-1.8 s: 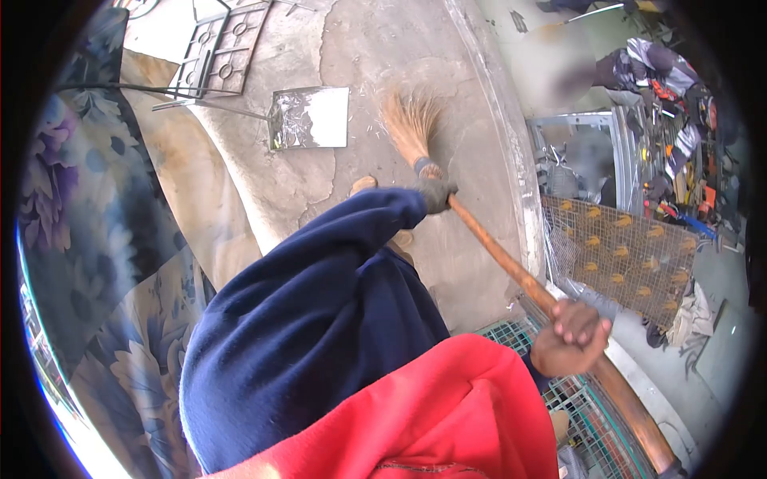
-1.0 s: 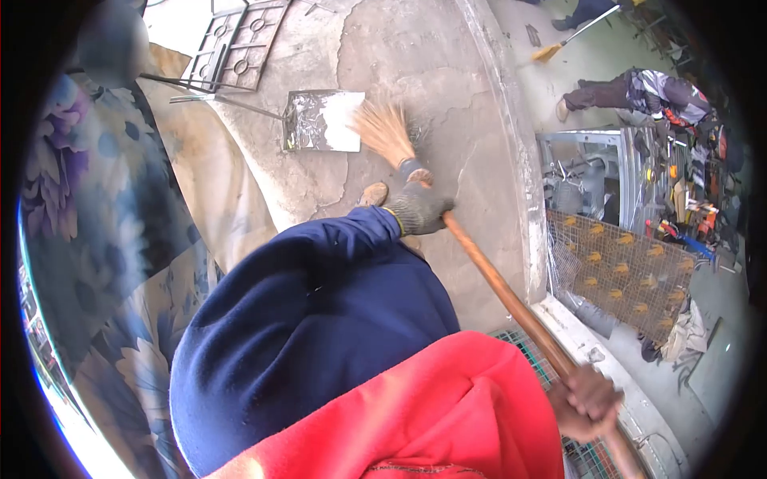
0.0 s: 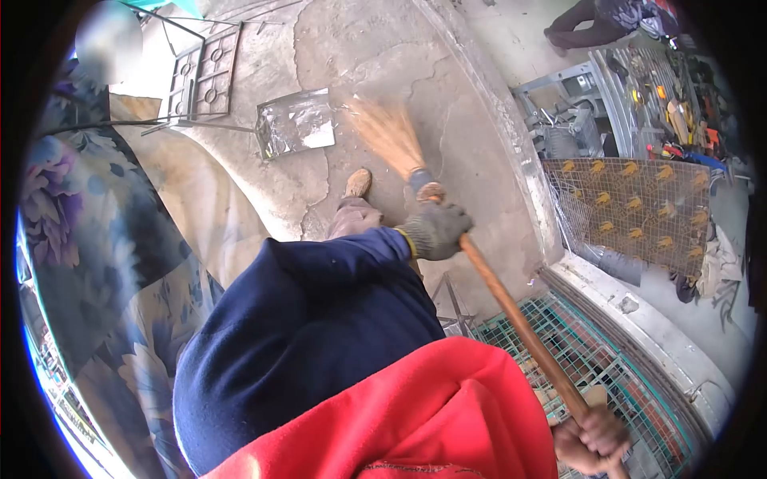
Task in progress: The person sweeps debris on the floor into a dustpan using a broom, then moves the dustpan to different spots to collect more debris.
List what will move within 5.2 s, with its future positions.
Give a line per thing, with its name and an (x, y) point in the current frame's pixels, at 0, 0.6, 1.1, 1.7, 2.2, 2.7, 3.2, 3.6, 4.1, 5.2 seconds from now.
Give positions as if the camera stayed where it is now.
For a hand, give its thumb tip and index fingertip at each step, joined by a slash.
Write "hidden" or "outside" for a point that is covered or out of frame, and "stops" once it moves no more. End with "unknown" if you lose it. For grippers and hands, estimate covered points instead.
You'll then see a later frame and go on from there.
straw broom with wooden handle: (479, 263) (433, 252) (485, 265) (447, 276) (425, 252) (487, 263) (416, 229) (370, 86) (375, 95) (397, 177)
left hand: (459, 243)/(464, 227) (406, 230)/(409, 214) (471, 251)/(476, 239) (429, 262)/(435, 246) (400, 236)/(405, 225) (474, 248)/(479, 236) (410, 227)/(417, 210) (389, 100)/(393, 87) (372, 106)/(369, 95) (420, 181)/(420, 164)
right hand: (628, 443)/(600, 451) (579, 350)/(558, 363) (585, 446)/(559, 449) (600, 436)/(577, 447) (565, 344)/(543, 359) (609, 474)/(579, 475) (623, 415)/(588, 434) (709, 395)/(652, 401) (435, 49)/(423, 68) (652, 369)/(596, 389)

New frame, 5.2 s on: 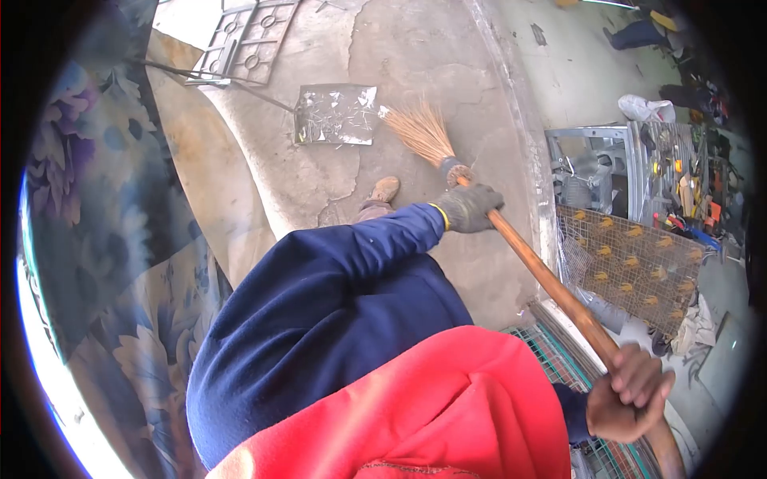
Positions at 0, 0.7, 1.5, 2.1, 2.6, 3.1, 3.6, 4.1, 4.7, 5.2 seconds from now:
straw broom with wooden handle: (508, 234) (501, 322) (372, 289) (349, 262) (344, 261) (338, 259) (339, 282) (344, 282) (349, 279) (330, 257)
long-handled metal dustpan: (336, 115) (336, 115) (332, 113) (330, 104) (331, 105) (325, 101) (292, 115) (286, 130) stops
left hand: (493, 225)/(494, 208) (263, 127)/(252, 117) (216, 94)/(204, 91) (175, 134)/(169, 134) (176, 142)/(172, 143) (198, 115)/(193, 115) (182, 119)/(177, 117) (178, 133)/(171, 130) stops
right hand: (665, 386)/(640, 396) (596, 437)/(576, 444) outside outside unknown

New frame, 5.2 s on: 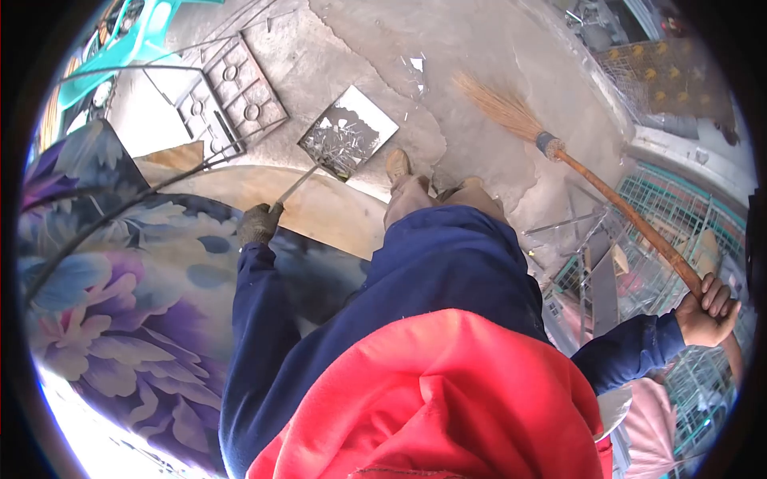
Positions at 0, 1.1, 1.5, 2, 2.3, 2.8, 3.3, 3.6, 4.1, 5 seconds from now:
straw broom with wooden handle: (602, 188) (590, 172) (598, 186) (627, 135) (621, 130) (621, 145) (640, 155) (662, 151) (631, 199) (633, 217)
long-handled metal dustpan: (348, 133) (363, 123) stops
left hand: (281, 204)/(269, 213) (301, 181)/(289, 190) (316, 164)/(298, 155) (542, 130)/(529, 92) (590, 120)/(586, 108) (582, 143)/(574, 131) (608, 153)/(602, 139) (643, 148)/(636, 134) (613, 193)/(609, 181) (595, 197)/(592, 187)

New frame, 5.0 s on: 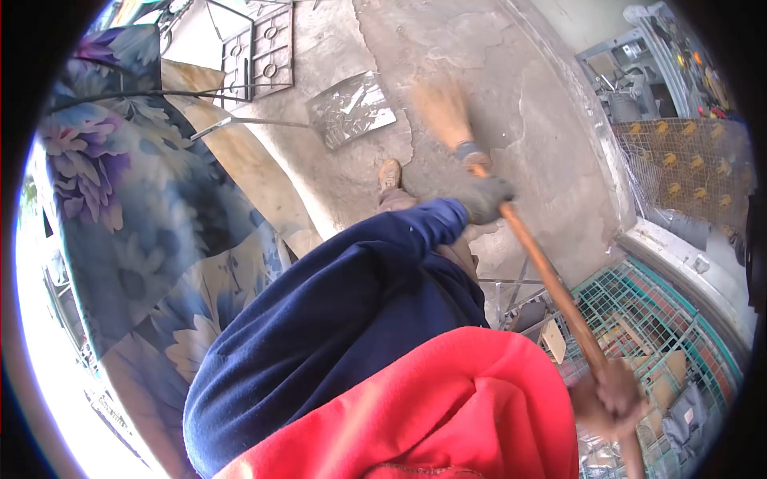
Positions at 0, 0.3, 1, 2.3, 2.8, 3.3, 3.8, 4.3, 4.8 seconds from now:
straw broom with wooden handle: (525, 239) (508, 278) (537, 298) (503, 210) (415, 168) (427, 184) (481, 194) (505, 204) (498, 248)
left hand: (499, 218)/(500, 207) (489, 262)/(492, 248) (522, 285)/(531, 272) (498, 188)/(506, 172) (428, 159)/(429, 143) (425, 173)/(426, 165) (472, 184)/(474, 177) (497, 189)/(500, 178) (495, 241)/(496, 230)
right hand: (641, 402)/(611, 413) (641, 454)/(614, 461) outside outside (640, 382)/(585, 394) (616, 272)/(586, 293) (632, 326)/(598, 335) (626, 417)/(596, 418) outside

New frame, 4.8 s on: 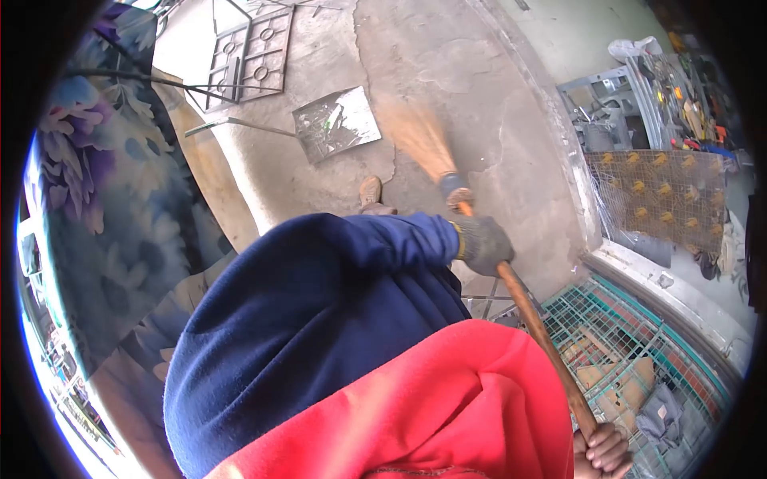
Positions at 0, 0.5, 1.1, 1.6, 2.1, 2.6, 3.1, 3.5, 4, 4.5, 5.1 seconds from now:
straw broom with wooden handle: (508, 277) (510, 292) (511, 330) (527, 343) (533, 333) (493, 252) (561, 76) (567, 60) outside outside outside
left hand: (495, 268)/(495, 258) (493, 280)/(502, 269) (483, 306)/(486, 295) (477, 303)/(479, 293) (488, 261)/(493, 254) (473, 236)/(479, 225) (550, 82)/(555, 72) (538, 77)/(533, 68) outside outside (498, 23)/(493, 21)
right hand: (633, 461)/(607, 462) (632, 470)/(606, 471) (592, 467)/(570, 474) (618, 408)/(602, 416) (599, 424)/(586, 424) (639, 463)/(615, 461) (732, 353)/(704, 339) (700, 77)/(691, 82) unknown

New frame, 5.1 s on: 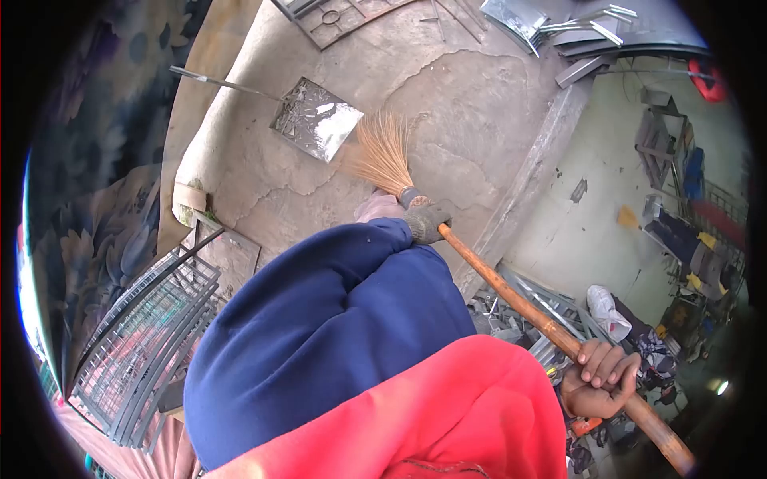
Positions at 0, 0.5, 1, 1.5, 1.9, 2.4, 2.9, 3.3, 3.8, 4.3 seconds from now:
straw broom with wooden handle: (470, 257) (473, 308) (448, 321) (486, 357) (378, 355) (317, 358) (295, 370) (277, 350) (274, 360) (332, 387)
left hand: (444, 234)/(446, 226) (464, 251)/(468, 240) (442, 269)/(440, 257) (482, 320)/(490, 312) (374, 323)/(379, 314) (327, 340)/(334, 330) (300, 359)/(309, 351) (288, 322)/(297, 315) (285, 331)/(294, 324) (238, 257)/(241, 239)
right hand: (636, 367)/(616, 377) outside (532, 469)/(517, 464) outside outside outside outside outside (305, 478)/(290, 473) outside

